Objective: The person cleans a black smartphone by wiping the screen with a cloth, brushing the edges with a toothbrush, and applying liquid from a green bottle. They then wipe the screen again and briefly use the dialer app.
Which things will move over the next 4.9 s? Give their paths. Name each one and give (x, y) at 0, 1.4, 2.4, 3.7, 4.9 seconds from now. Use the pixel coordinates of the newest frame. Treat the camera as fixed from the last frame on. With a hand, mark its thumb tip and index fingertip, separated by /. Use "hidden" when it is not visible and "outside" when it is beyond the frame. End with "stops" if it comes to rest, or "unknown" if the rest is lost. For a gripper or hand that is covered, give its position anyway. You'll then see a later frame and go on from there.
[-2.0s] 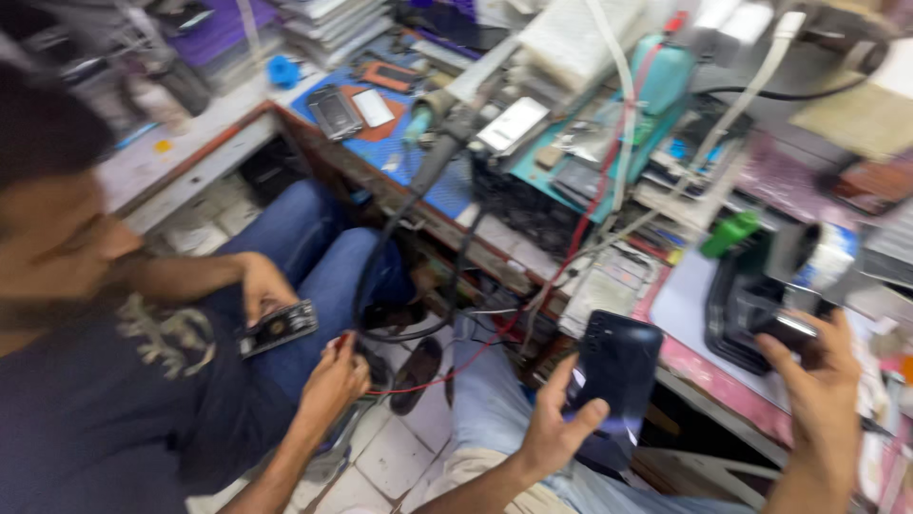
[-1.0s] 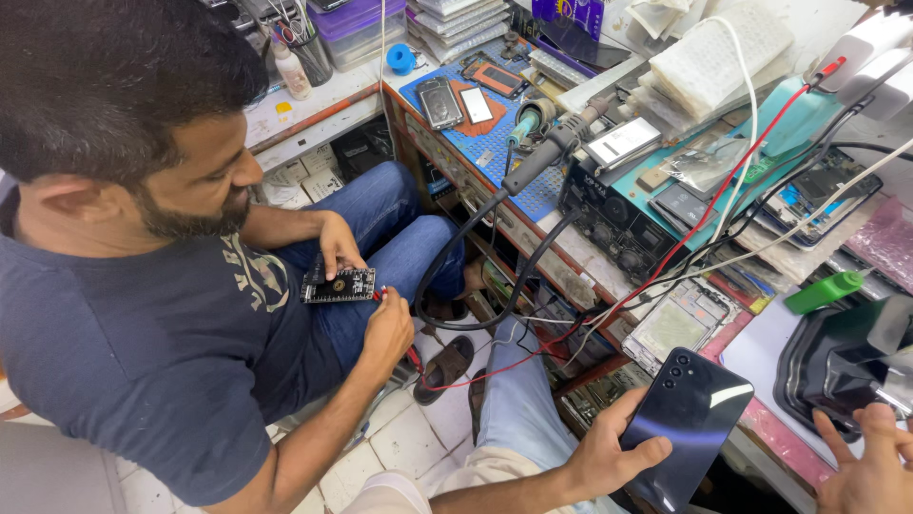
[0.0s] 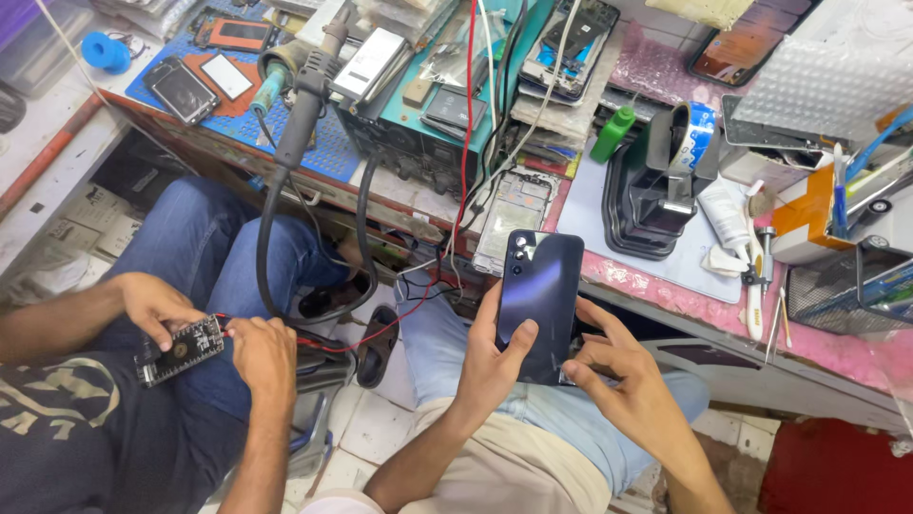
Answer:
black smartphone: (539, 306) (506, 321) (528, 332) (528, 324) (523, 347)
left hand: (535, 321)/(521, 277) (519, 346)/(483, 291) (531, 340)/(518, 289) (535, 315)/(530, 275) (532, 339)/(522, 306)
right hand: (566, 370)/(572, 371) (565, 352)/(549, 359) (562, 376)/(552, 352) (625, 327)/(616, 339) (550, 372)/(554, 335)

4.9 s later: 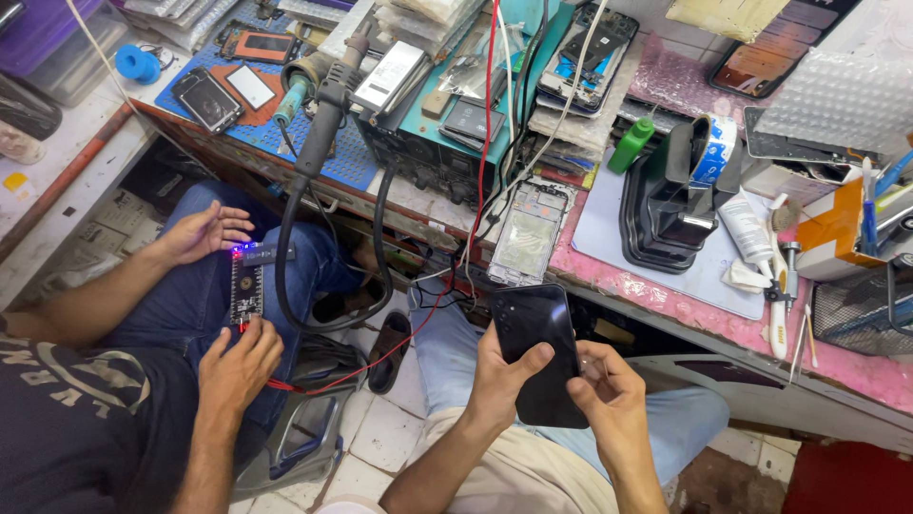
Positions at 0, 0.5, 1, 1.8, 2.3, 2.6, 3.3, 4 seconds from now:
black smartphone: (542, 356) (553, 383) (580, 409) (552, 372) (555, 387) (557, 387) (575, 381) (583, 400)
left hand: (551, 347)/(541, 315) (566, 391)/(563, 354) (590, 430)/(588, 399) (558, 336)/(564, 328) (557, 338)/(562, 334) (558, 335)/(565, 331) (596, 347)/(595, 342) (597, 367)/(601, 361)
right hand: (570, 381)/(573, 344) (596, 380)/(585, 392) (605, 391)/(582, 385) (702, 331)/(690, 297) (720, 202)/(702, 211) (698, 232)/(688, 248) (632, 373)/(635, 373) (598, 396)/(672, 322)

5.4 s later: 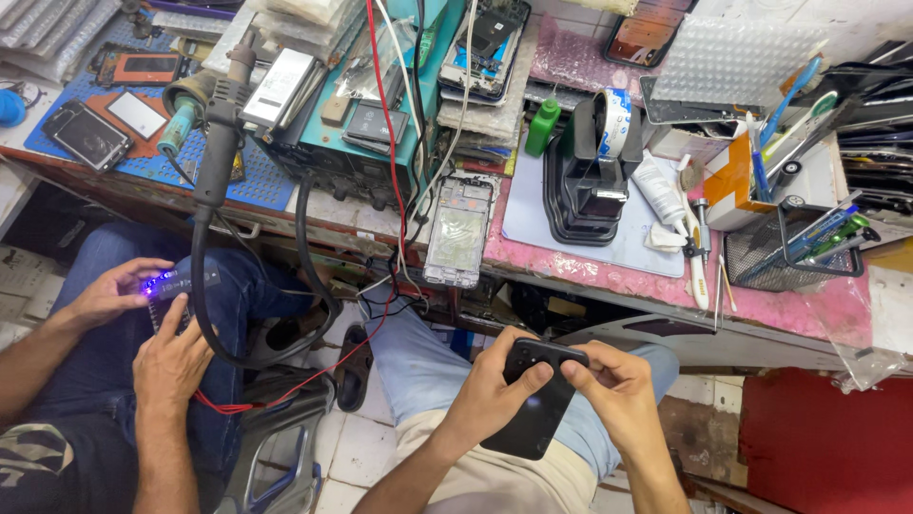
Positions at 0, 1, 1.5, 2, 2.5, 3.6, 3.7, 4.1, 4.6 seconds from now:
black smartphone: (534, 398) (520, 365) (546, 316) (551, 316) (552, 322) (561, 419) (562, 416) (549, 375) (539, 370)
strip of clear tape: hidden (616, 157) (608, 254) (599, 254) (578, 253) hidden hidden hidden hidden
left hand: (553, 369)/(537, 349) (532, 331)/(524, 337) (561, 278)/(554, 277) (571, 278)/(566, 264) (577, 291)/(568, 274) (563, 423)/(555, 411) (575, 436)/(564, 408) (570, 348)/(552, 336) (561, 351)/(550, 338)
right hand: (565, 367)/(561, 359) (629, 173)/(617, 174) (633, 260)/(601, 254) (627, 260)/(581, 255) (582, 276)/(591, 243) (581, 403)/(544, 339) (551, 395)/(534, 346) (583, 358)/(576, 326) (575, 335)/(573, 343)

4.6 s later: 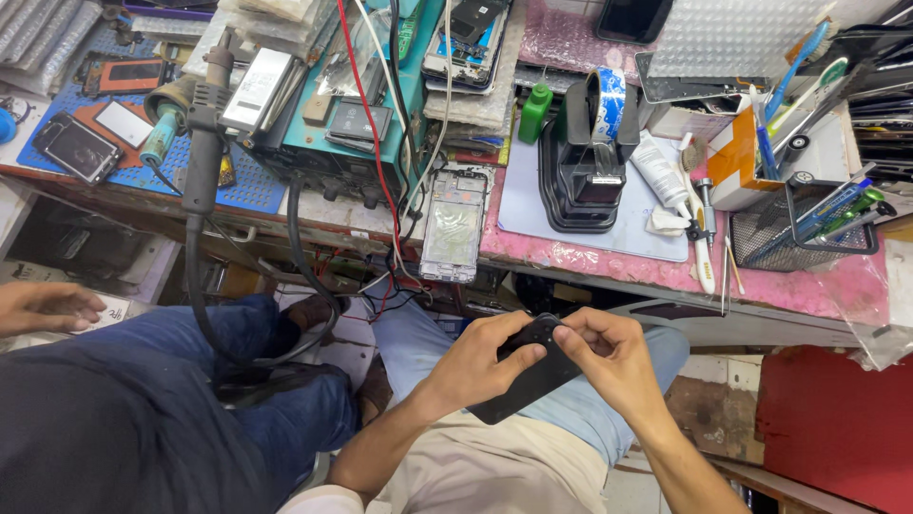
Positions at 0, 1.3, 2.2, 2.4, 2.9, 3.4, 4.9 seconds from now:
black smartphone: (525, 371) (481, 280) (506, 274) (512, 283) (514, 304) (510, 301) (506, 330)
strip of clear tape: hidden hidden (582, 244) (555, 262) (556, 280) hidden hidden
left hand: (542, 352)/(532, 339) (500, 285)/(475, 255) (526, 280)/(510, 259) (526, 292)/(513, 266) (529, 314)/(524, 281) (529, 313)/(523, 279) (520, 318)/(522, 298)
right hand: (560, 334)/(559, 342) (645, 190)/(642, 171) (671, 287)/(570, 250) (660, 308)/(544, 261) (648, 349)/(533, 275) (572, 378)/(534, 273) (527, 321)/(561, 265)

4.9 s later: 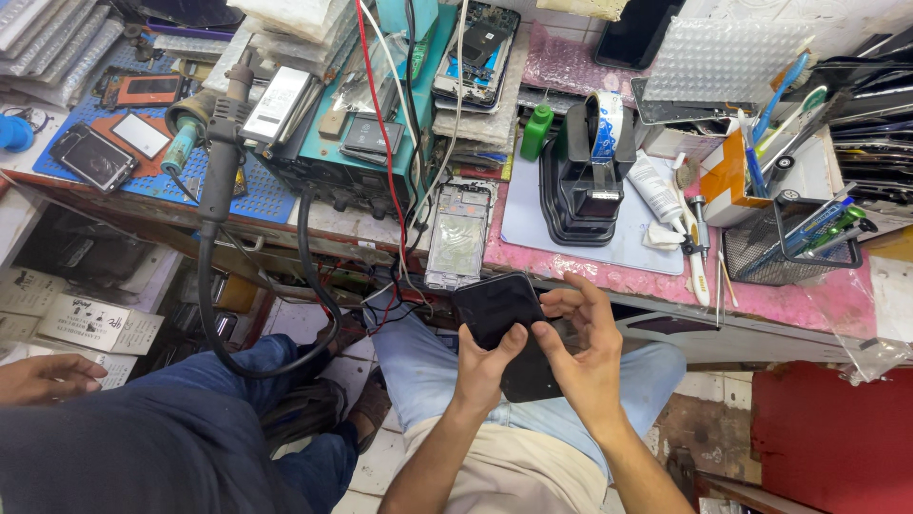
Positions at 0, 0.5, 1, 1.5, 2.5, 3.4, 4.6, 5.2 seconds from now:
black smartphone: (511, 337) (507, 339) (511, 352) (522, 366) (510, 321) (520, 343) (519, 361) (514, 378)
left hand: (525, 325)/(525, 306) (517, 332)/(513, 315) (529, 362)/(524, 330) (547, 383)/(538, 329) (522, 312)/(521, 299) (533, 328)/(528, 290) (524, 339)/(525, 320) (534, 377)/(521, 326)
right hand: (531, 327)/(564, 274) (541, 332)/(545, 334) (549, 337)/(555, 354) (559, 343)/(524, 327) (633, 172)/(619, 187) (566, 321)/(583, 330) (554, 322)/(546, 324) (550, 339)/(529, 336)

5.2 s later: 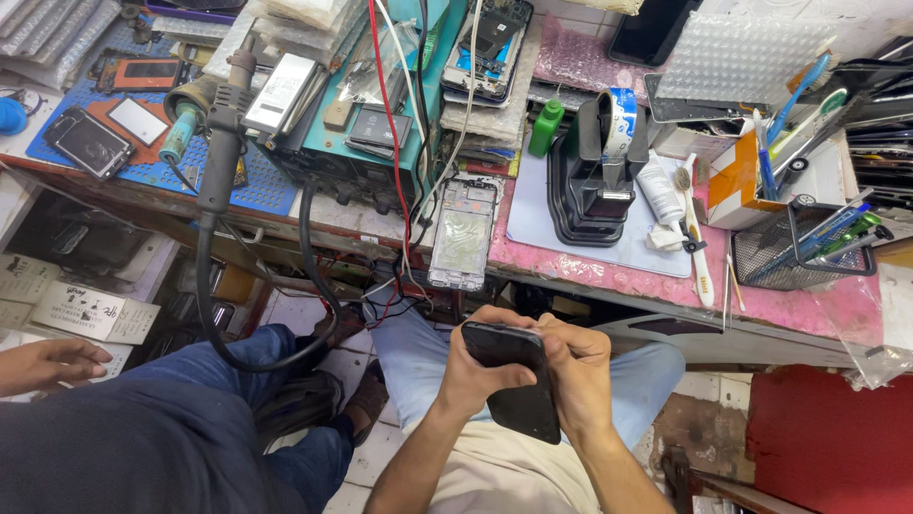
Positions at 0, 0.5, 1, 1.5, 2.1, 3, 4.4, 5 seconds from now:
black smartphone: (514, 380) (521, 375) (528, 364) (536, 322) (537, 318) (539, 322) (553, 341) (518, 363)
left hand: (534, 380)/(521, 326) (541, 356)/(521, 314) (542, 343)/(535, 312) (543, 292)/(548, 279) (552, 305)/(548, 284) (544, 336)/(531, 317) (556, 355)/(550, 327) (534, 360)/(531, 337)
right hand: (551, 341)/(530, 337) (595, 337)/(569, 331) (560, 341)/(541, 331) (578, 283)/(566, 275) (621, 187)/(603, 187) (618, 197)/(605, 212) (578, 342)/(581, 324) (902, 246)/outside

